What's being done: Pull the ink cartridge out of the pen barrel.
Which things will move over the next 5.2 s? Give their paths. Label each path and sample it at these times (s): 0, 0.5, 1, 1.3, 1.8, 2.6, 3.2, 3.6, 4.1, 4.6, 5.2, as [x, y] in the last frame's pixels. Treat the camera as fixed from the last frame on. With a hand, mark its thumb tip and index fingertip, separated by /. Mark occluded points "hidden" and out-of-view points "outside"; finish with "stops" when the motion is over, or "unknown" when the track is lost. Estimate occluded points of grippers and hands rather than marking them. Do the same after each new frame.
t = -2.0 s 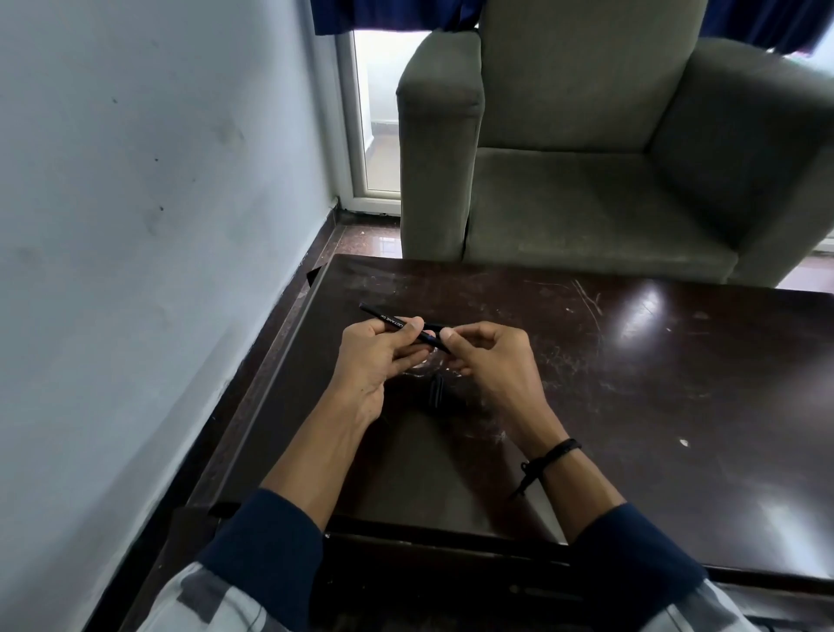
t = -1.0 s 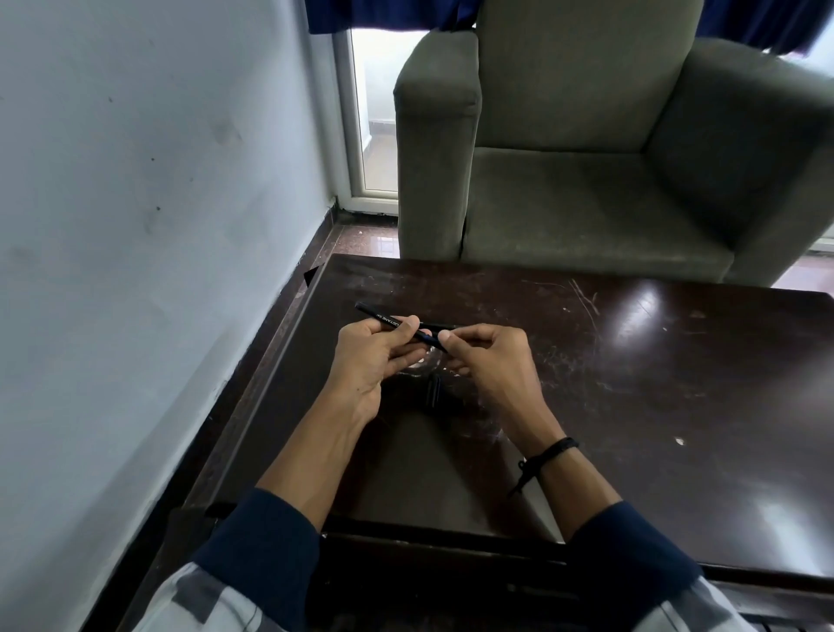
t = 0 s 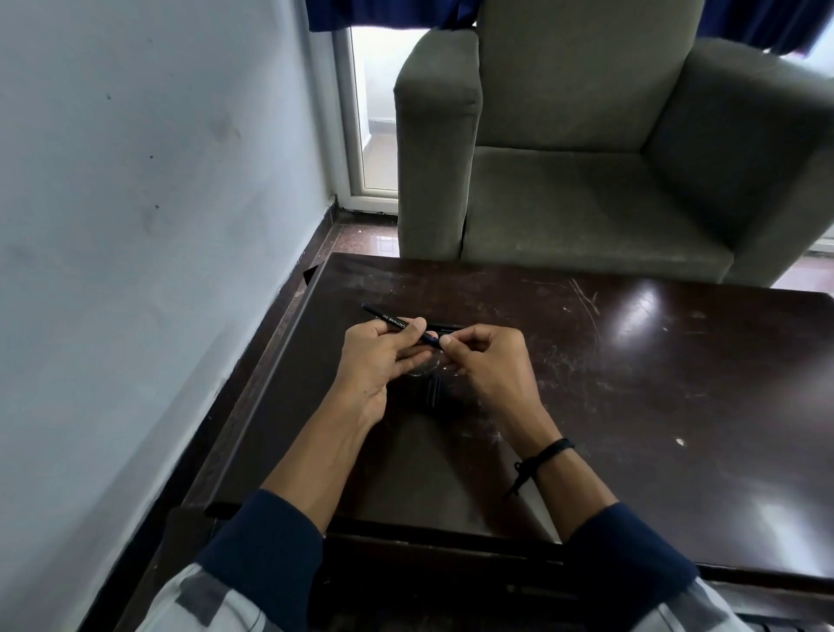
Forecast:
black pen barrel: [397, 324] [397, 323] [395, 325] [393, 321] [397, 323] [390, 320] [397, 322] [398, 324] [397, 324] [393, 316] [376, 313]
left hand: [422, 325]/[422, 329] [422, 325]/[422, 329] [422, 327]/[422, 330] [419, 323]/[419, 326] [422, 325]/[422, 329] [417, 321]/[417, 325] [422, 325]/[423, 330] [425, 327]/[426, 331] [423, 326]/[425, 330] [419, 319]/[422, 323] [399, 312]/[403, 316]

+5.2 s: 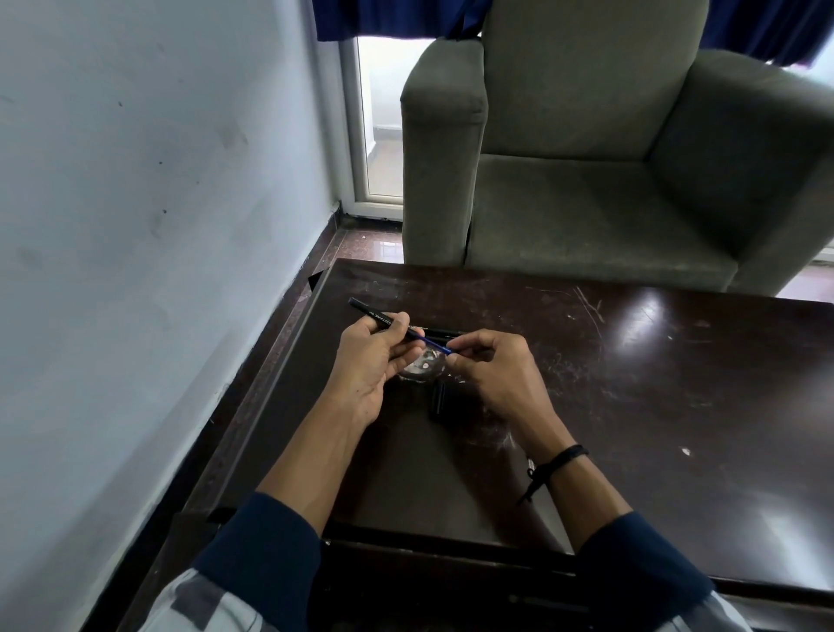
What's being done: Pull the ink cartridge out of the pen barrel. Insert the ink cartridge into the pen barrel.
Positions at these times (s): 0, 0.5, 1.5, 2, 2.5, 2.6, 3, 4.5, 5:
black pen barrel: [382, 319] [353, 314] [371, 316] [377, 322] [369, 316] [369, 316] [369, 315] [327, 302] [349, 294]
black and blue pen tip section: [460, 357] [459, 389] [457, 404] stops
blue ink cartridge: [433, 344] [403, 328] [429, 333] [452, 327] [543, 368] [545, 389] [544, 428] [535, 419] [535, 419]
blue ink cartridge: hidden hidden hidden hidden hidden hidden hidden [354, 440] [404, 352]
left hand: [405, 318]/[409, 322] [375, 308]/[378, 309] [396, 312]/[399, 315] [400, 317]/[404, 319] [394, 312]/[396, 316] [393, 312]/[396, 316] [393, 312]/[396, 315] [353, 295]/[351, 299] [372, 293]/[377, 294]
right hand: [448, 355]/[447, 347] [456, 395]/[453, 389] [465, 349]/[462, 340] [480, 333]/[480, 323] [526, 325]/[532, 329] [520, 347]/[529, 350] [526, 375]/[544, 371] [360, 429]/[344, 428] [404, 352]/[394, 349]

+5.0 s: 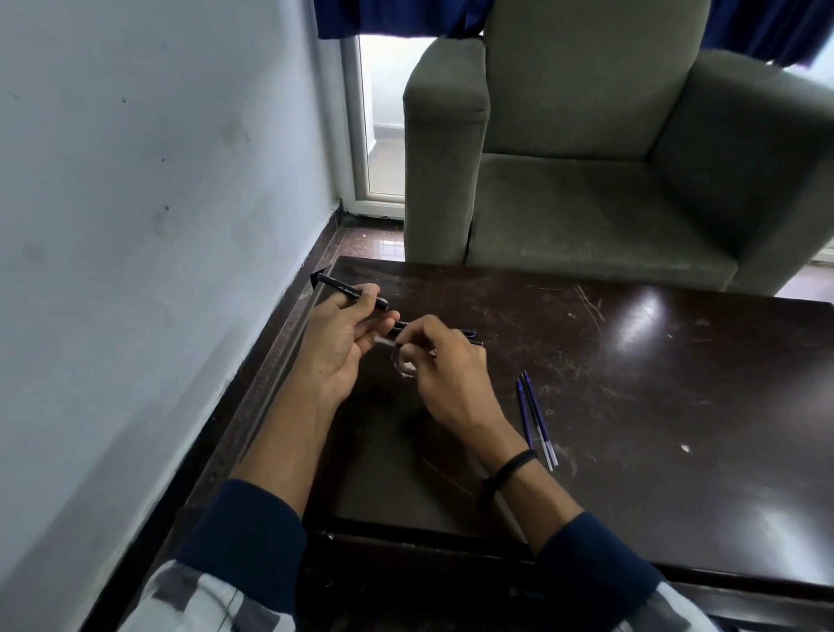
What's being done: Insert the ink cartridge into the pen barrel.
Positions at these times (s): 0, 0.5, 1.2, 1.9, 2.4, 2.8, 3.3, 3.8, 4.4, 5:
black pen barrel: [352, 291] [372, 298] [367, 305] [385, 312] [380, 312] [380, 313] [382, 313] [395, 320] [402, 323] [401, 325]
black and blue pen tip section: [461, 398] [461, 398] [461, 398] [461, 398] [461, 398] [463, 393] [459, 358] [444, 352] stops
blue ink cartridge: [407, 348] [433, 338] [420, 335] [425, 339] [425, 343] [427, 343] [429, 345] hidden hidden hidden
left hand: [375, 290]/[379, 291] [396, 300]/[402, 300] [391, 310]/[395, 307] [409, 319]/[413, 318] [405, 319]/[407, 319] [405, 319]/[408, 318] [406, 320]/[409, 319] [423, 328]/[424, 327] [427, 332]/[428, 332] [427, 335]/[429, 333]
right hand: [406, 348]/[397, 345] [437, 337]/[429, 335] [426, 342]/[429, 338] [436, 345]/[433, 342] [461, 358]/[451, 354] [469, 395]/[458, 389] [457, 368]/[458, 359] [447, 355]/[446, 348] stops

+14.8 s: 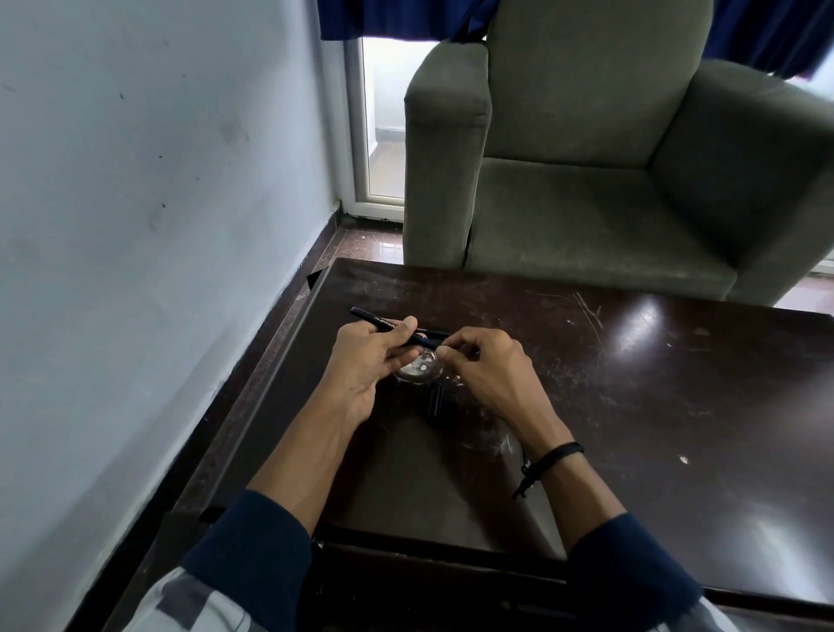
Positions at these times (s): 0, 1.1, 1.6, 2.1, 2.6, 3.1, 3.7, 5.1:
left hand: [413, 325]/[413, 331] [416, 325]/[415, 334] [415, 325]/[414, 334] [414, 325]/[413, 333] [415, 326]/[414, 333] [413, 324]/[413, 331] [413, 323]/[412, 330] [399, 316]/[400, 315]

